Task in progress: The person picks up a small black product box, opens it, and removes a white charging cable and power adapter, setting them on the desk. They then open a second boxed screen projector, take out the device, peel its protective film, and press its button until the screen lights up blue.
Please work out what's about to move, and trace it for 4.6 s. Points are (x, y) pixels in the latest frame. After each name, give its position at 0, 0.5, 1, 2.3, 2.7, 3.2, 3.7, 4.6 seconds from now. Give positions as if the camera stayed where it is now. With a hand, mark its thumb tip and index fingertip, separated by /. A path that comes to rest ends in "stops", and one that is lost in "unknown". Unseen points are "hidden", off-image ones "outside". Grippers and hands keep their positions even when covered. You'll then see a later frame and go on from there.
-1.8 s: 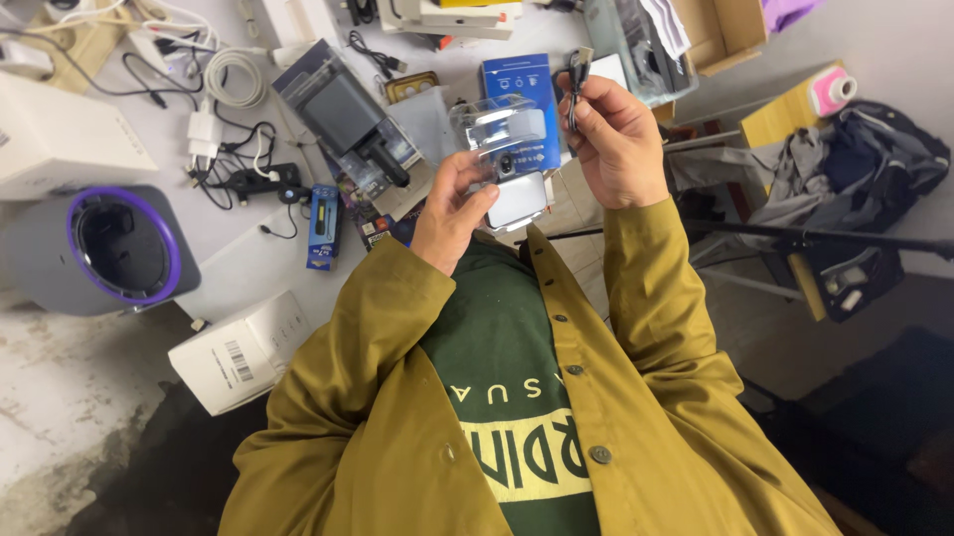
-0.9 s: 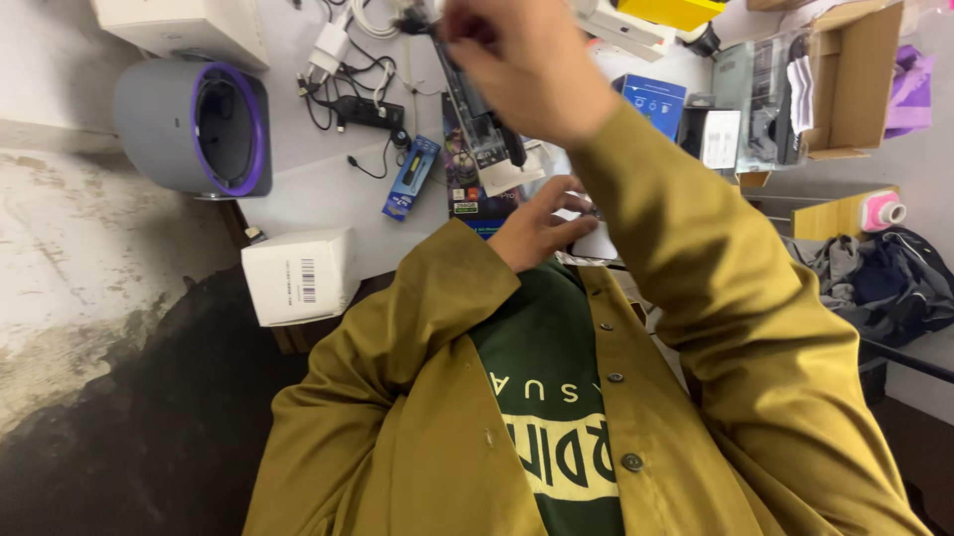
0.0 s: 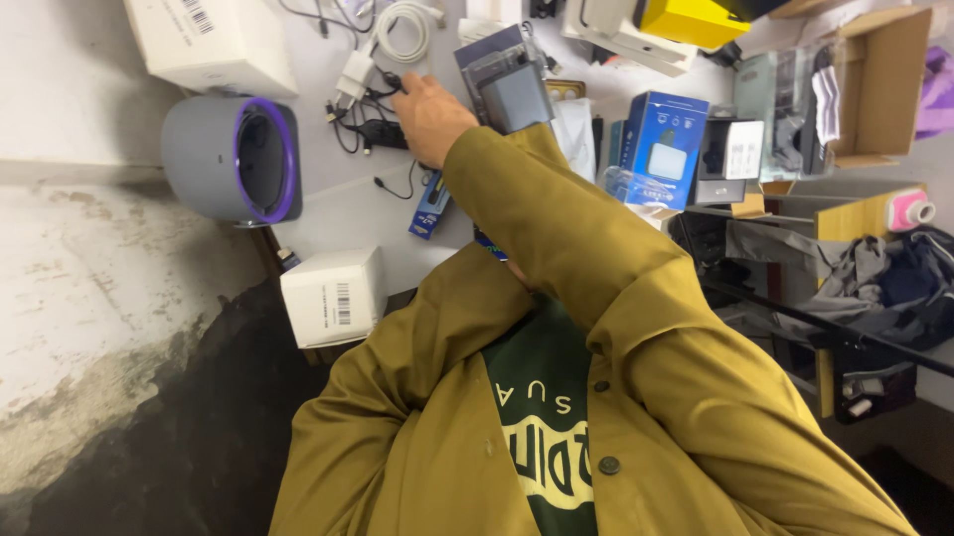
short black USB cable: (388, 82) (435, 104) stops
clear plastic packaging tray: (638, 194) (648, 215) (679, 225) (703, 223) (674, 209) (652, 208) stops
white clip-on selfie light: (638, 268) (642, 265) (695, 283) (732, 288) (707, 277) (787, 223) (757, 175) (746, 182)
left hand: (544, 264)/(541, 229) (621, 253)/(613, 215) (659, 271)/(652, 248) (660, 250)/(655, 202) (664, 256)/(661, 214) (642, 224)/(631, 192) stops
right hand: (416, 127)/(402, 110) (559, 300)/(565, 258) (636, 307)/(720, 261) (674, 291)/(754, 267) (647, 289)/(723, 246) (731, 223)/(816, 208) (711, 182)/(787, 155) (693, 195)/(766, 157)

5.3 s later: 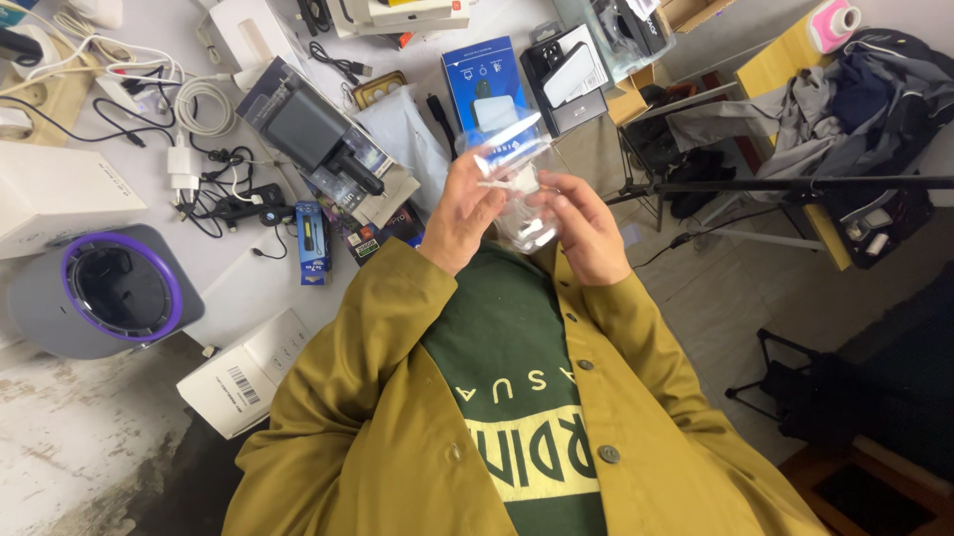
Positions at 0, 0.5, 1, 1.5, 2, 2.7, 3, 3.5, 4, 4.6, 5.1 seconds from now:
clear plastic packaging tray: (517, 182) (540, 175) (518, 171) (516, 160) (522, 165) (540, 199) (543, 200) (549, 201) (554, 196) (541, 196) (537, 185)
blue selfie light box: (489, 97) (489, 97) (486, 106) (486, 105) (489, 106) (454, 82) (467, 84) (477, 82) (490, 91) (486, 96) (504, 106)
left hand: (497, 195)/(489, 148) (508, 180)/(481, 125) (488, 182)/(474, 127) (472, 186)/(474, 131) (482, 190)/(479, 140) (468, 176)/(446, 118) (478, 183)/(459, 127) (483, 186)/(466, 130) (493, 189)/(479, 134) (488, 187)/(473, 129) (496, 194)/(488, 138)
right hand: (557, 198)/(541, 175) (572, 184)/(548, 171) (554, 191)/(536, 173) (557, 181)/(545, 162) (571, 177)/(556, 164) (587, 208)/(578, 189) (586, 204)/(577, 187) (586, 201)/(578, 188) (589, 196)/(581, 188) (551, 241)/(585, 145) (541, 223)/(570, 146)

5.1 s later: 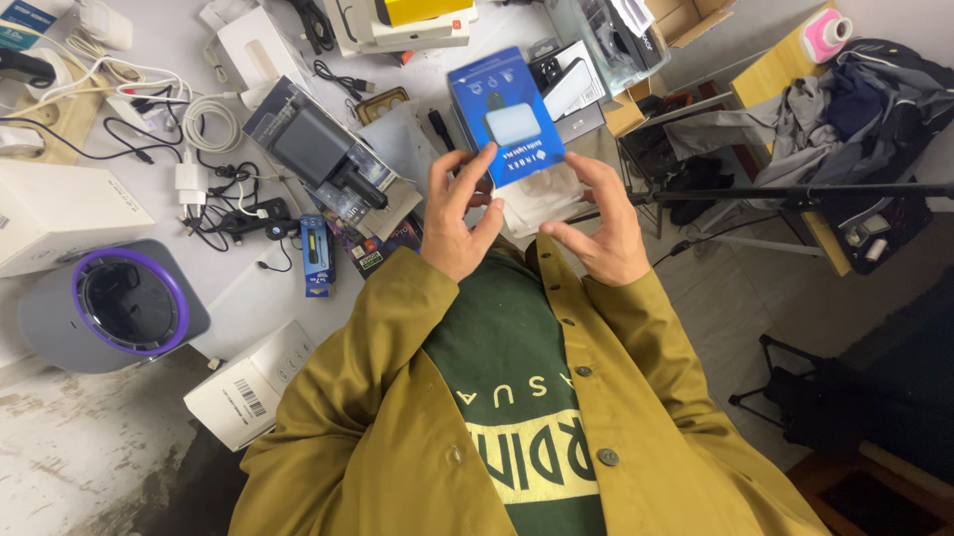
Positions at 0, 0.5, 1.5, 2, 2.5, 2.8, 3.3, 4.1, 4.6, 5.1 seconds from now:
blue selfie light box: (505, 118) (509, 125) (501, 132) (506, 133) (509, 133) (509, 134) (508, 137) stops
left hand: (498, 202)/(490, 148) (497, 207)/(496, 154) (491, 191)/(479, 156) (500, 198)/(490, 159) (517, 215)/(496, 157) (518, 216)/(494, 160) (508, 206)/(494, 161) (505, 204)/(499, 172) (507, 208)/(503, 173) (514, 222)/(505, 177)
right hand: (542, 231)/(570, 156) (541, 186)/(562, 145) (538, 235)/(555, 172) (543, 211)/(557, 171) (551, 197)/(554, 176) (551, 196)/(554, 179) (550, 198)/(535, 185) (544, 205)/(545, 184) (548, 204)/(554, 179) (555, 210)/(549, 191)

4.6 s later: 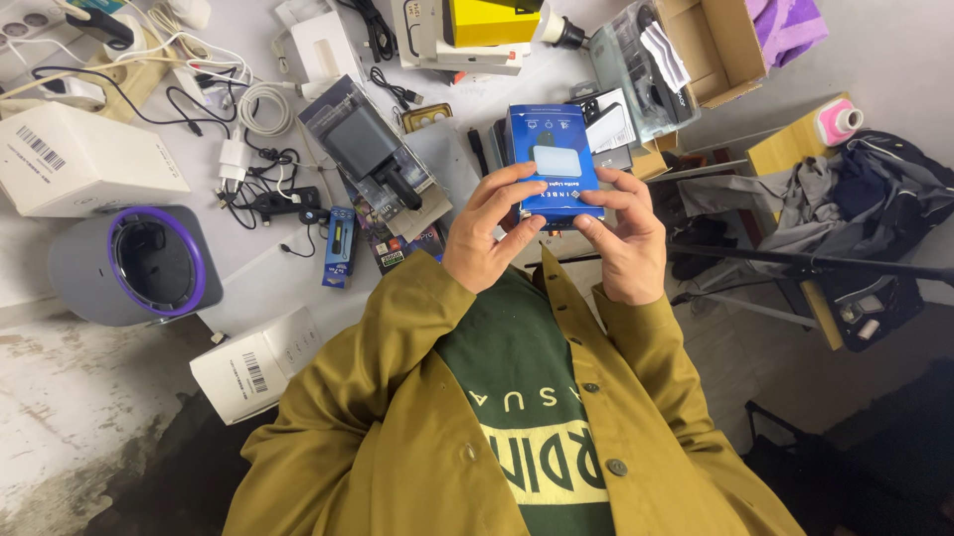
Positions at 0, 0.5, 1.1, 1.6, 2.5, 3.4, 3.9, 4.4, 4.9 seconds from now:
blue selfie light box: (552, 161) (551, 160) (550, 159) (539, 193) (526, 177) (230, 23) outside outside outside
left hand: (541, 220)/(542, 187) (548, 233)/(546, 190) (550, 248)/(554, 213) (517, 208)/(472, 117) (476, 215)/(444, 133) (219, 54)/(147, 43) (247, 4)/(197, 16) outside outside
right hand: (576, 224)/(586, 201) (585, 229)/(584, 209) (569, 240)/(580, 210) (583, 265)/(590, 252) (593, 225)/(617, 187) (554, 246)/(558, 210) (543, 250)/(542, 222) (540, 237)/(540, 208) (562, 244)/(566, 217)

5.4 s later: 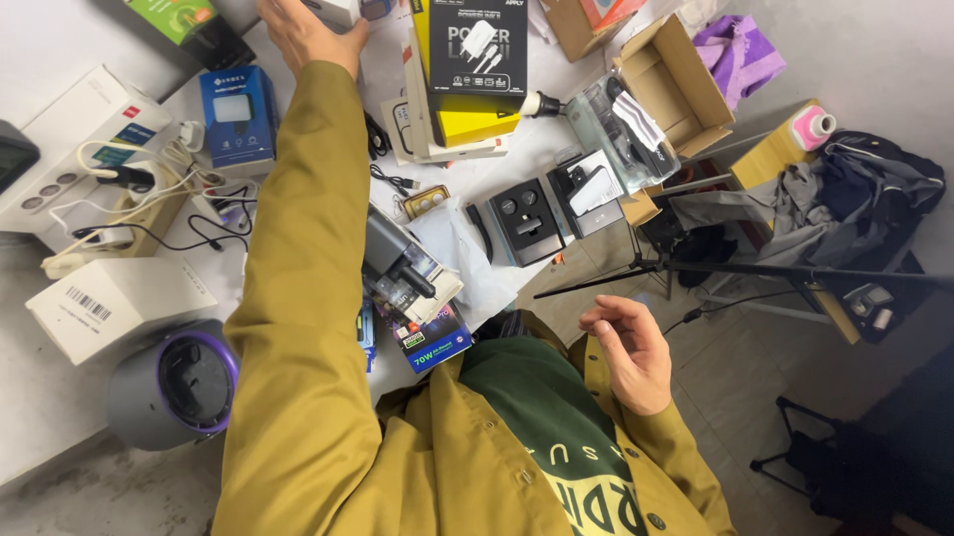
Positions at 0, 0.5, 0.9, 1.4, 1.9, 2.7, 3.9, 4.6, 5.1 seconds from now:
white screen projector box sleeve: (335, 10) (314, 70) (501, 295) (571, 317) (575, 337) (587, 348) (576, 359) (592, 390) (590, 403)
white inner tray with black screen device: hidden hidden hidden hidden hidden hidden (602, 296) (612, 294) (615, 280)
left hand: (363, 20)/outside (366, 59)/(190, 17) (571, 313)/(410, 246) (559, 345)/(497, 263) (588, 350)/(545, 289) (599, 366)/(560, 289) (525, 293)/(586, 303) (551, 318)/(622, 319) (548, 323)/(625, 332)
right hand: (599, 327)/(600, 301) (578, 313)/(574, 287) (547, 359)/(564, 292) (605, 356)/(589, 312) (643, 315)/(620, 280) (612, 277)/(608, 281) (622, 280)/(616, 288) (636, 253)/(633, 260) (650, 216)/(646, 226)

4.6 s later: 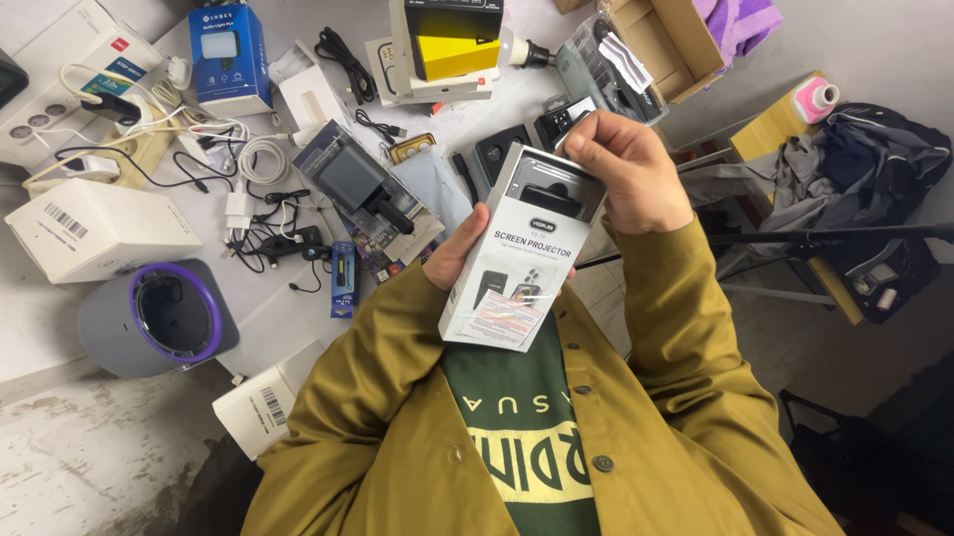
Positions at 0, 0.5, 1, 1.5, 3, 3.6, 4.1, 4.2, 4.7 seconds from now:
white screen projector box sleeve: (511, 274) (505, 282) (486, 289) (500, 290) (509, 175) (503, 167) (500, 154) (500, 154) hidden
white inner tray with black screen device: (549, 186) (556, 176) (557, 202) (588, 208) (649, 179) (603, 173) (601, 164) (593, 160) (527, 167)
left hand: (476, 197)/(561, 218) (472, 203)/(559, 227) (475, 199)/(552, 239) (503, 208)/(564, 252) (481, 154)/(476, 147) (488, 154)/(457, 146) (470, 180)/(483, 160) (483, 194)/(505, 166) (487, 204)/(486, 177)
right hand: (574, 140)/(571, 149) (592, 102)/(588, 115) (592, 170)/(563, 157) (643, 167)/(623, 169) (721, 201)/(698, 178) (673, 197)/(650, 184) (673, 198)/(645, 167) (662, 200)/(636, 166) (586, 218)/(605, 179)

